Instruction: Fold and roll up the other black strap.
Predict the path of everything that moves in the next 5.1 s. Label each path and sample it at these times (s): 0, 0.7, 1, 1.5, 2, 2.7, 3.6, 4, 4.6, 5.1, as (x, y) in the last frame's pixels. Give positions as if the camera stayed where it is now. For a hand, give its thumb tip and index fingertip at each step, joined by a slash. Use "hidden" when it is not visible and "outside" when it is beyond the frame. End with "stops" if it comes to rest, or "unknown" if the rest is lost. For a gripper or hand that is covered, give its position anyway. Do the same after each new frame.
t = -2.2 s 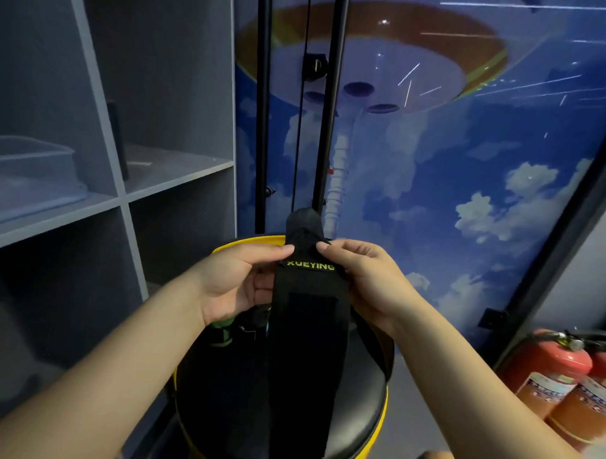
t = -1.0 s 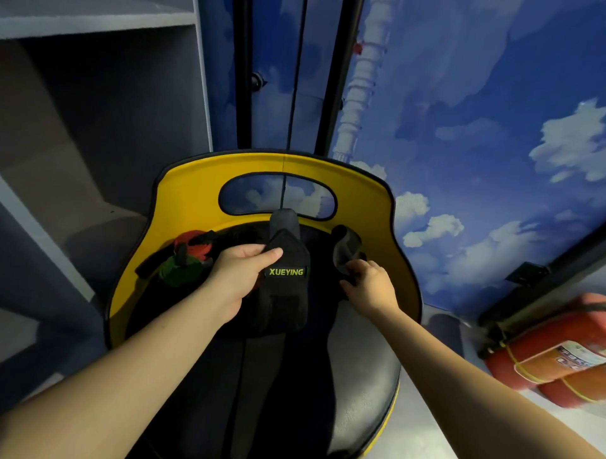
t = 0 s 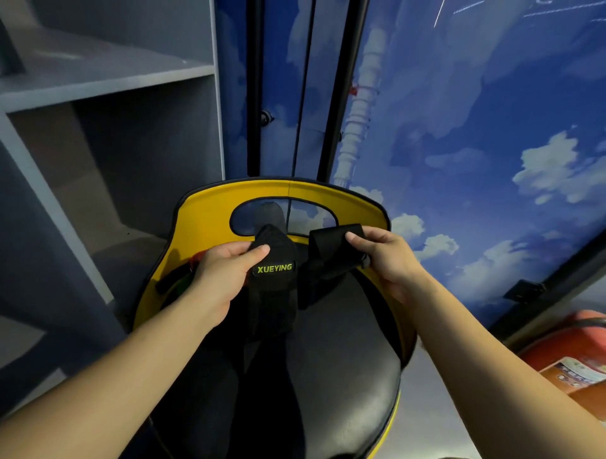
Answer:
black XUEYING wrist strap: (274, 308) (248, 274) (252, 261) (265, 282) (266, 265) (248, 260) (246, 249) (251, 271) (254, 298) (271, 316)
second black XUEYING wrist strap: (327, 257) (326, 249) (332, 252) (329, 260) (319, 254) (302, 273) (267, 265) (283, 238) (325, 309) (324, 304)
left hand: (268, 248)/(268, 244) (240, 242)/(257, 233) (306, 272)/(283, 232) (269, 222)/(264, 218) (277, 205)/(274, 202) (250, 205)/(246, 204) (246, 147)/(237, 148) (286, 166)/(274, 165) (235, 171)/(259, 142) (269, 177)/(283, 136)
right hand: (347, 238)/(340, 237) (376, 193)/(384, 190) (361, 192)/(370, 193) (364, 219)/(360, 219) (341, 233)/(360, 218) (337, 258)/(335, 250) (312, 261)/(305, 253) (243, 255)/(293, 220) (366, 194)/(358, 192) (394, 138)/(392, 119)

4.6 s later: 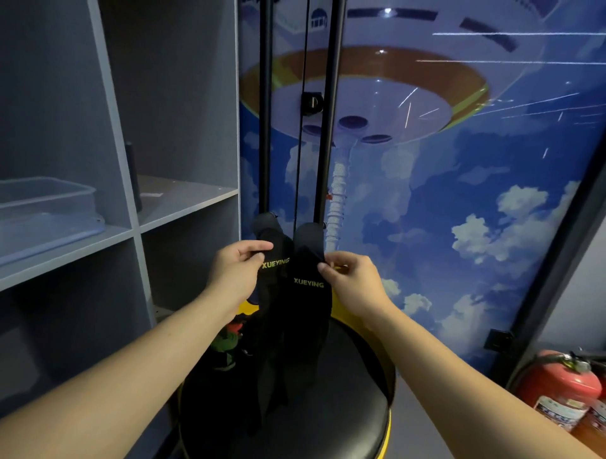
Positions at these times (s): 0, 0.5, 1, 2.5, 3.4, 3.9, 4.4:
black XUEYING wrist strap: (271, 317) (280, 318) (279, 324) (292, 306) (307, 319) (310, 393) (313, 405)
second black XUEYING wrist strap: (307, 322) (303, 313) (299, 314) (296, 306) (307, 319) (310, 393) (313, 405)
left hand: (261, 256)/(272, 243) (277, 258)/(282, 241) (272, 254)/(285, 241) (291, 232)/(300, 220) (292, 239)/(301, 242) (297, 294)/(300, 298) (295, 316)/(291, 316)
right hand: (321, 262)/(318, 262) (319, 242)/(319, 235) (315, 240)/(318, 231) (313, 231)/(305, 223) (328, 237)/(331, 247) (319, 292)/(323, 300) (312, 315)/(316, 319)

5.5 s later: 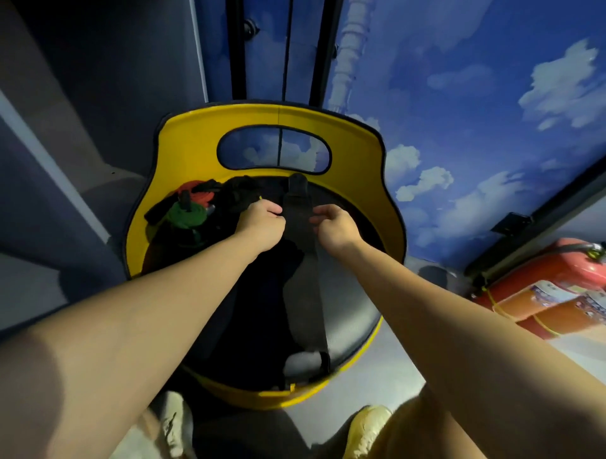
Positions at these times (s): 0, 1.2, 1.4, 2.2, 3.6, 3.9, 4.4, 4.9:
black XUEYING wrist strap: (303, 279) (301, 288) (301, 286) (303, 279) (302, 268) (302, 266) (302, 268) (301, 261)
second black XUEYING wrist strap: (303, 279) (301, 288) (301, 286) (303, 279) (302, 268) (302, 266) (302, 268) (301, 261)
left hand: (280, 218)/(284, 211) (286, 342)/(281, 332) (287, 343)/(285, 339) (294, 342)/(302, 329) (291, 328)/(293, 325) (292, 330)/(293, 332) (286, 344)/(287, 333) (286, 317)/(287, 313)
right hand: (320, 222)/(312, 215) (312, 338)/(319, 327) (312, 357)/(314, 342) (318, 347)/(315, 334) (319, 329)/(317, 327) (319, 332)/(319, 332) (322, 340)/(317, 324) (321, 316)/(321, 316)

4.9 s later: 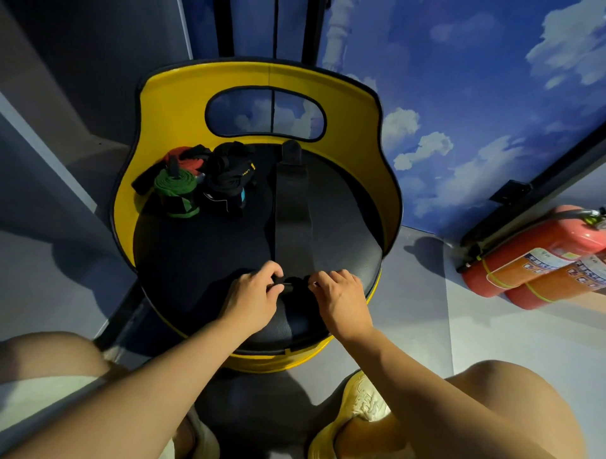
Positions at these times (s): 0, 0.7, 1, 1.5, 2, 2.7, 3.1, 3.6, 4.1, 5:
left hand: (280, 282)/(281, 279) (279, 292)/(277, 281) (276, 277)/(275, 272) (281, 272)/(272, 270) (274, 289)/(268, 284) (281, 287)/(272, 276) (275, 288)/(271, 276) (273, 267)/(271, 265) (273, 283)/(271, 262) (271, 256)/(267, 255)
right hand: (314, 281)/(314, 282) (309, 292)/(309, 280) (308, 279)/(309, 274) (308, 279)/(309, 275) (308, 293)/(308, 281) (306, 276)/(304, 267) (305, 290)/(304, 274) (306, 271)/(306, 268) (307, 285)/(307, 271) (302, 273)/(304, 258)

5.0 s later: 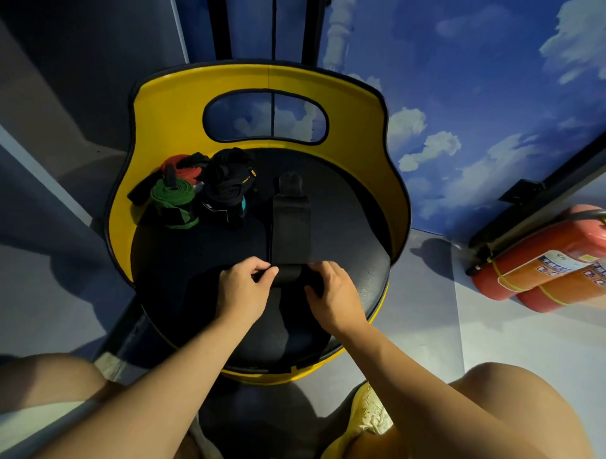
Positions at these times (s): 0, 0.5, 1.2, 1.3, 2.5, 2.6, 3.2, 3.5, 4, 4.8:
black XUEYING wrist strap: (291, 238) (288, 249) (285, 244) (284, 242) (290, 247) (290, 248) (284, 257) (285, 252) (284, 259) (284, 263)
second black XUEYING wrist strap: (291, 238) (288, 249) (285, 244) (284, 242) (290, 247) (290, 248) (284, 257) (285, 252) (284, 259) (284, 263)
left hand: (274, 268)/(270, 266) (273, 297)/(268, 274) (270, 273)/(266, 272) (271, 269)/(264, 266) (269, 259)/(264, 266) (270, 259)/(267, 265) (266, 280)/(259, 278) (268, 260)/(258, 265) (270, 289)/(261, 271) (269, 258)/(269, 262)
right hand: (307, 285)/(308, 268) (309, 290)/(308, 273) (306, 271)/(307, 265) (305, 266)/(308, 261) (299, 273)/(301, 269) (302, 278)/(301, 265) (302, 285)/(305, 270) (300, 265)/(305, 278) (301, 290)/(305, 268) (304, 259)/(305, 264)

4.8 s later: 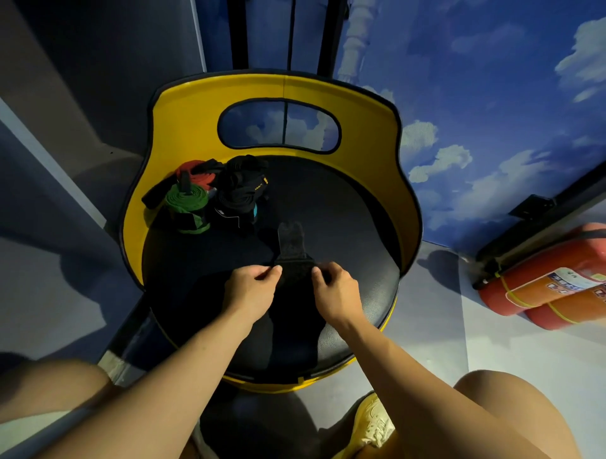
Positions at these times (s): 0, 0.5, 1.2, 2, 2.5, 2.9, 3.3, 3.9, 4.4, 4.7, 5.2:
black XUEYING wrist strap: (294, 272) (295, 281) (296, 241) (304, 225) (316, 240) (300, 223) (296, 224) (269, 192) (270, 183) (282, 188) (282, 179)
second black XUEYING wrist strap: (294, 272) (295, 281) (296, 241) (307, 222) (321, 236) (304, 220) (300, 219) (277, 194) (282, 185) (289, 186) (291, 177)
left hand: (279, 266)/(279, 270) (282, 281)/(266, 278) (281, 241)/(280, 234) (292, 237)/(288, 214) (304, 254)/(301, 222) (289, 233)/(286, 213) (286, 236)/(280, 215) (271, 208)/(259, 200) (260, 192)/(260, 191) (270, 194)/(270, 194) (272, 192)/(276, 189)
right hand: (314, 269)/(315, 273) (312, 280)/(315, 290) (313, 236)/(320, 229) (318, 190)/(328, 170) (327, 194)/(332, 188) (315, 203)/(320, 200) (316, 191)/(324, 191) (317, 184)/(310, 194) (300, 207)/(319, 202) (302, 198)/(325, 197) (308, 205)/(297, 204)

